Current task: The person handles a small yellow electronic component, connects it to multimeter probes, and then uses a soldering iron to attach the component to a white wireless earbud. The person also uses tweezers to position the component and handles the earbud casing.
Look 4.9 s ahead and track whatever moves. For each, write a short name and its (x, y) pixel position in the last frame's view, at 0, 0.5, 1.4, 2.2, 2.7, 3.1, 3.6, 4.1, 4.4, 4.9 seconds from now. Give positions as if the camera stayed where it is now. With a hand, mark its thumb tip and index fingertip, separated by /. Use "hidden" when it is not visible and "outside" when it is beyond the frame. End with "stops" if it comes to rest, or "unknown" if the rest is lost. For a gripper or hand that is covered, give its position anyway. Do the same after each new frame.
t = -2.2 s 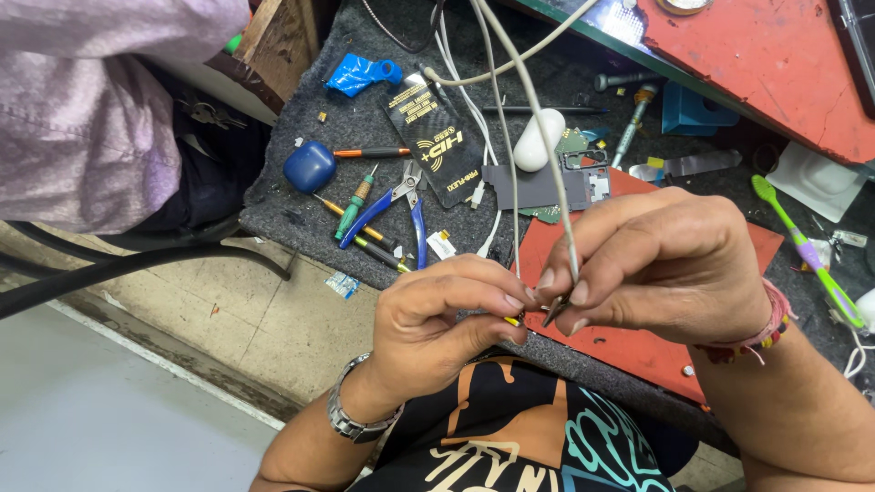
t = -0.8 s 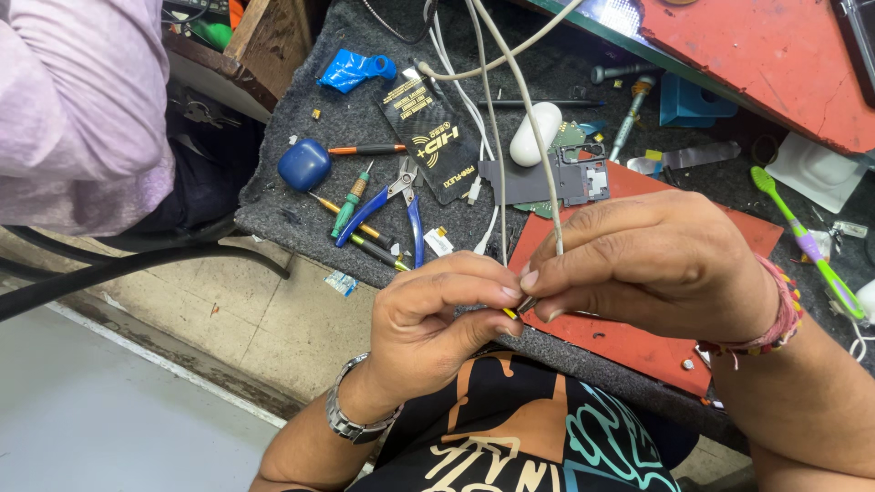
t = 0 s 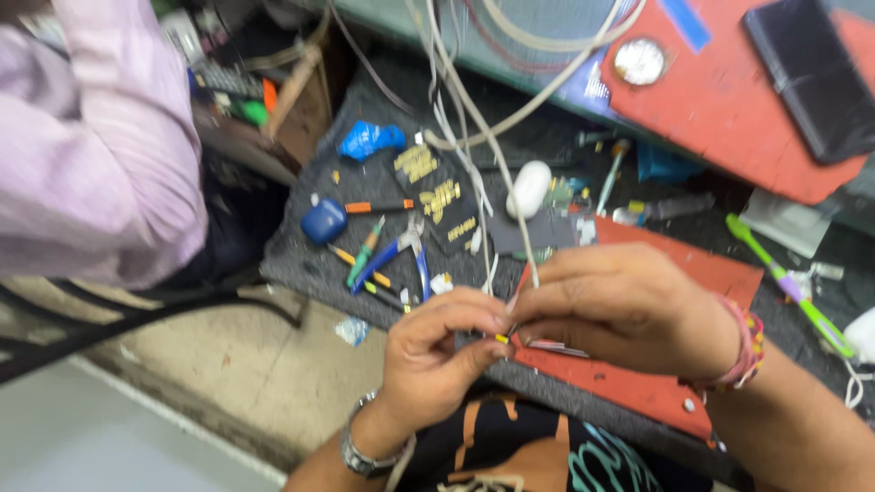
small yellow electronic component: (502, 339) (505, 310) (500, 307) (490, 355) (514, 345) (534, 339) (548, 353) hidden hidden hidden
grey test lead with red clip: (514, 328) (513, 292) (513, 285) (500, 343) (514, 339) (533, 335) (541, 347) (561, 186) stops
grey test lead with metal tip: (494, 320) (493, 280) (496, 278) (405, 155) stops
left hand: (506, 351)/(500, 327) (520, 339)/(512, 313) (500, 343)/(496, 320) (511, 367)/(504, 346) (531, 344)/(530, 327) (554, 341)/(560, 332) (569, 364)/(576, 357) (594, 368)/(611, 364) (637, 392)/(655, 388) (703, 391)/(720, 381)
right hand: (531, 343)/(519, 316) (544, 342)/(531, 321) (526, 344)/(515, 324) (517, 365)/(502, 332) (552, 343)/(546, 312) (589, 362)/(581, 319) (622, 358)/(608, 345) (701, 341)/(716, 306) (662, 412)/(661, 388) (710, 402)/(711, 394)

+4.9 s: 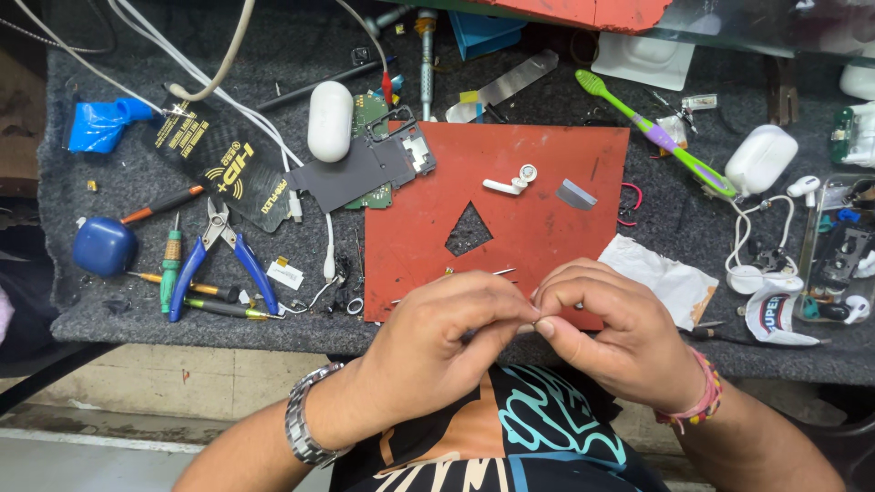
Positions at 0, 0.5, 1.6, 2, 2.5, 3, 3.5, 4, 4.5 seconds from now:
opened white wireless earbud: (513, 183) (513, 183) (525, 176) (526, 187) (525, 260) (523, 248) (532, 231) (541, 262) (542, 245)
left hand: (519, 330)/(533, 314) (510, 155)/(520, 156) (527, 199)/(518, 176) (525, 211)/(519, 201) (519, 254)/(524, 236) (512, 269)/(498, 257) (511, 237)/(511, 234) (518, 258)/(524, 276) (522, 245)/(518, 267)
right hand: (545, 328)/(545, 317) (583, 264)/(584, 252) (560, 257)/(564, 249) (563, 261)/(564, 250) (542, 250)/(548, 234) (558, 231)/(564, 223) (572, 244)/(581, 221) (560, 247)/(562, 226) (554, 248)/(564, 238)

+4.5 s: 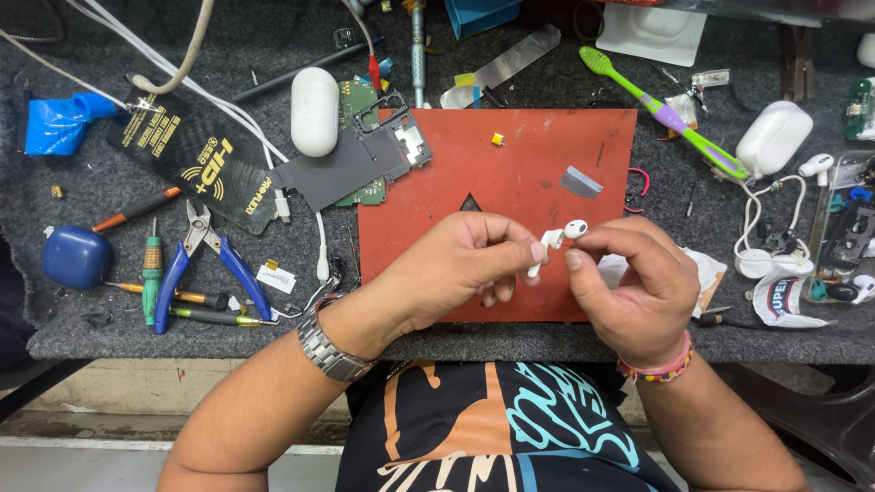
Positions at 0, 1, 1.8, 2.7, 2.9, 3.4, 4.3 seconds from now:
left hand: (540, 249)/(534, 271) (544, 263)/(559, 251) (546, 259)/(560, 244) (539, 261)/(550, 247) (545, 264)/(551, 254) (534, 259)/(545, 243) (530, 251)/(540, 244)
right hand: (572, 251)/(584, 240) (575, 248)/(582, 244) (564, 255)/(575, 252) (564, 254)/(574, 246) (562, 253)/(572, 242) (557, 252)/(551, 253) (582, 233)/(581, 228)

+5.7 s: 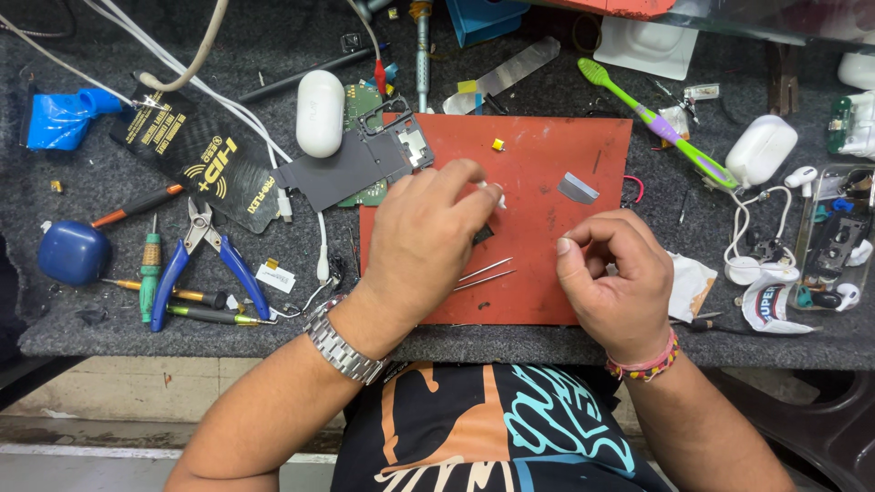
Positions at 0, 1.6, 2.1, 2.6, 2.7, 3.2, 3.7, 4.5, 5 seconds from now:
opened white wireless earbud: (496, 195) (471, 199) (471, 199) (471, 199) (471, 199) (471, 199) (478, 202) (467, 209) (471, 193)
black corded soldering iron: hidden hidden hidden hidden outside (683, 320) (696, 226) (496, 115) (573, 150)
left hand: (481, 214)/(495, 198) outside outside outside (30, 386)/outside (510, 341)/(542, 318) (464, 208)/(472, 193) (426, 214)/(432, 182) (433, 195)/(459, 172)
right hand: (565, 242)/(576, 242) (530, 243)/(535, 236) (522, 241)/(527, 235) (519, 304)/(523, 293) (518, 326)/(527, 310) (587, 313)/(649, 311) (604, 199)/(655, 221) (485, 155)/(481, 144) (509, 173)/(544, 164)

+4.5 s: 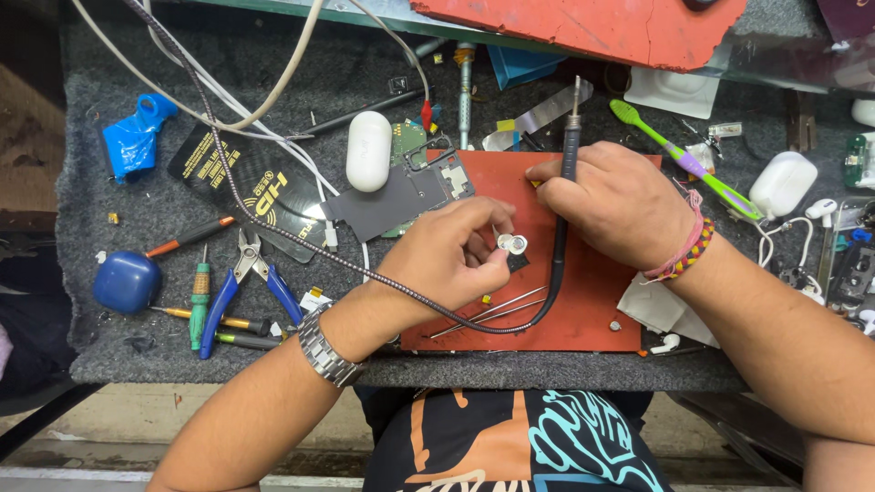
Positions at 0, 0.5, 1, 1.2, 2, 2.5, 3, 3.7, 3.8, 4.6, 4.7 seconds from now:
opened white wireless earbud: (509, 242) (509, 226) (510, 232) (510, 218) (518, 208) (521, 210) (524, 206) stops
black corded soldering iron: (567, 171) (644, 206) (710, 257) (731, 234) (713, 217) (690, 221) (663, 225) (658, 210) stops
left hand: (501, 260)/(505, 230) (501, 239)/(522, 217) (530, 245)/(529, 210) (542, 233)/(540, 216) (562, 209)/(568, 180) (564, 204)/(568, 157) (563, 201)/(564, 145) stops
right hand: (555, 205)/(553, 197) (579, 223)/(618, 218) (677, 297)/(681, 271) (787, 280)/(694, 219) (705, 213)/(685, 215) (659, 222)/(668, 214) (629, 231)/(636, 219) (626, 214)/(635, 203) stops

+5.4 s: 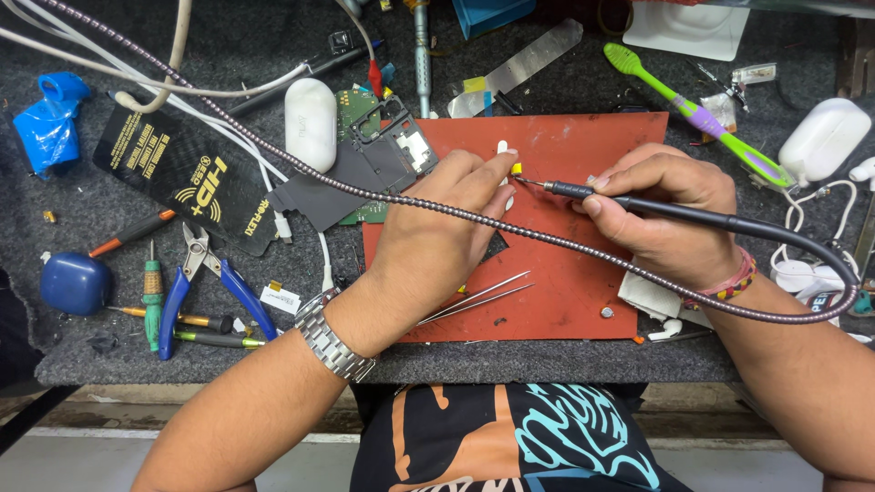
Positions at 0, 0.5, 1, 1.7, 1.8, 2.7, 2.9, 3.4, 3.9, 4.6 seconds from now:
small yellow electronic component: (517, 168) (517, 169) (517, 170) (516, 172) (515, 173) (542, 218) (549, 226) (551, 231) (553, 236) (549, 240)
opened white wireless earbud: (503, 175) (504, 176) (503, 177) (504, 190) (503, 192) (538, 242) (544, 249) (546, 251) (544, 257) (551, 270)
black corded soldering iron: (632, 202) (633, 200) (643, 205) (656, 207) (658, 212) (651, 226) (644, 225) (648, 263) (651, 255) (647, 244)
left hand: (508, 196)/(515, 157) (509, 198)/(513, 158) (512, 201)/(517, 161) (499, 206)/(515, 168) (491, 209)/(516, 172) (522, 244)/(530, 232) (528, 247)/(538, 234) (534, 250)/(545, 241) (527, 253)/(539, 245) (530, 265)/(546, 244)
right hand: (591, 205)/(603, 194) (599, 201)/(613, 192) (607, 203)/(617, 194) (619, 201)/(632, 194) (622, 207)/(634, 196) (582, 255)/(618, 222) (571, 266)/(617, 230) (557, 267)/(616, 268) (556, 266)/(623, 268) (565, 261)/(627, 264)

